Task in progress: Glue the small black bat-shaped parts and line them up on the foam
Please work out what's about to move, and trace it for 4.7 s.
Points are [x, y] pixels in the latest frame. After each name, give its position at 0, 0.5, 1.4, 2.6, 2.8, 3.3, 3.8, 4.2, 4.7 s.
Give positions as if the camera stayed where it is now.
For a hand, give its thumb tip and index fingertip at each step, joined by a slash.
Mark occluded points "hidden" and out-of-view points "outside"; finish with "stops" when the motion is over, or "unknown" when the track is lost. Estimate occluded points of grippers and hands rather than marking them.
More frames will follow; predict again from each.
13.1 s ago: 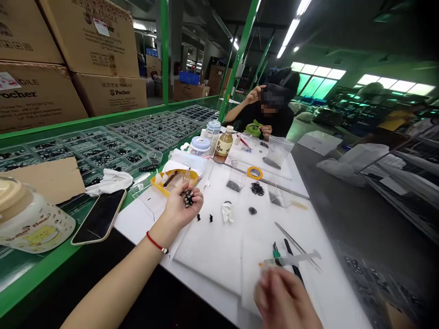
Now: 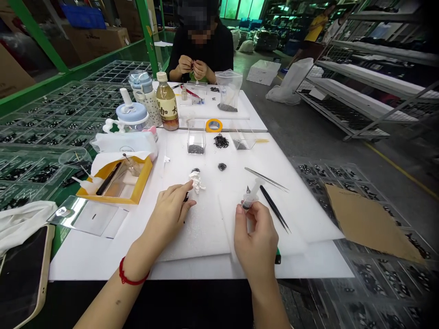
clear syringe with orange needle hub: [252, 194] [252, 197] [250, 199] [273, 208] [249, 202] [262, 215] [252, 216] [248, 220] [246, 221]
bunch of small black bat-shaped parts: [186, 196] [182, 201] [176, 208] stops
small black bat-shaped part: hidden hidden hidden [200, 240] [204, 230] [203, 235] [202, 240] stops
left hand: [191, 200]/[194, 184] [190, 202]/[197, 188] [181, 207]/[183, 203] [200, 243]/[205, 233] [197, 246]/[204, 229] [200, 237]/[210, 234] [200, 244]/[200, 231] [201, 244]/[203, 235] [201, 244]/[205, 238]
right hand: [239, 209]/[242, 204] [236, 212]/[242, 204] [234, 215]/[240, 206] [276, 204]/[252, 179] [253, 198]/[250, 190] [304, 201]/[279, 206] [287, 198]/[256, 209] [279, 203]/[250, 215] [272, 203]/[246, 215]

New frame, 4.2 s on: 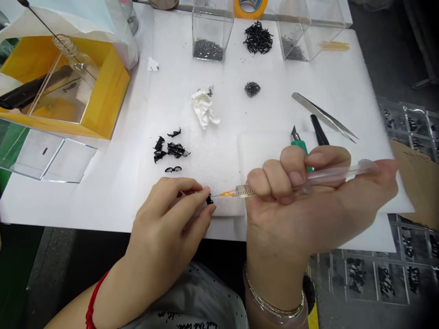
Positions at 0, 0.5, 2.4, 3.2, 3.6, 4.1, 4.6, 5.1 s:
clear syringe with orange needle hub: [302, 180] [298, 182] [319, 167] [296, 174] [296, 173] [302, 172] [399, 223] [377, 216]
small black bat-shaped part: [209, 199] [210, 198] [209, 200] [209, 199] [210, 200] [209, 200] [217, 149] [218, 144]
left hand: [205, 203]/[209, 192] [206, 202]/[212, 196] [204, 202]/[209, 198] [206, 201]/[208, 195] [205, 202]/[207, 196] [203, 207]/[209, 199] [213, 149]/[217, 127] [182, 153]/[188, 153]
right hand: [407, 154]/[330, 173] [393, 152]/[317, 172] [406, 131]/[344, 138] [385, 141]/[308, 163] [375, 139]/[307, 164] [413, 132]/[323, 165] outside outside

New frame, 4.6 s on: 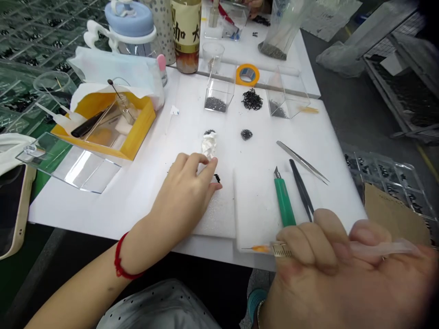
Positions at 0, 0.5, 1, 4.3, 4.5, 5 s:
clear syringe with orange needle hub: [340, 249] [325, 243] [321, 232] [276, 204] [276, 204] [333, 216]
small black bat-shaped part: [217, 178] [198, 189] stops
left hand: [214, 178]/[218, 161] [189, 178]/[194, 178] [210, 216]/[221, 214] [202, 213]/[208, 212] stops
right hand: [413, 234]/[369, 246] [405, 230]/[359, 239] [407, 224]/[354, 225] [326, 207]/[275, 199] [338, 217]/[278, 196] unknown

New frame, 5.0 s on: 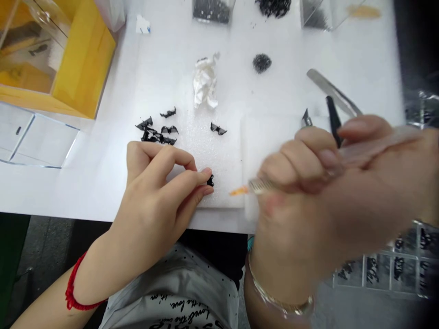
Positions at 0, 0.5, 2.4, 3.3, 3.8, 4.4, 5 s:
clear syringe with orange needle hub: [392, 172] [438, 179] hidden [306, 180] [292, 182] [284, 182] [278, 180]
small black bat-shaped part: [210, 181] [208, 137] [181, 159] stops
left hand: [200, 185]/[208, 180] [201, 134]/[208, 122] [147, 203]/[170, 202] [163, 197]/[156, 215] [170, 207]/[174, 196] [169, 207]/[169, 209] [169, 207]/[169, 210]

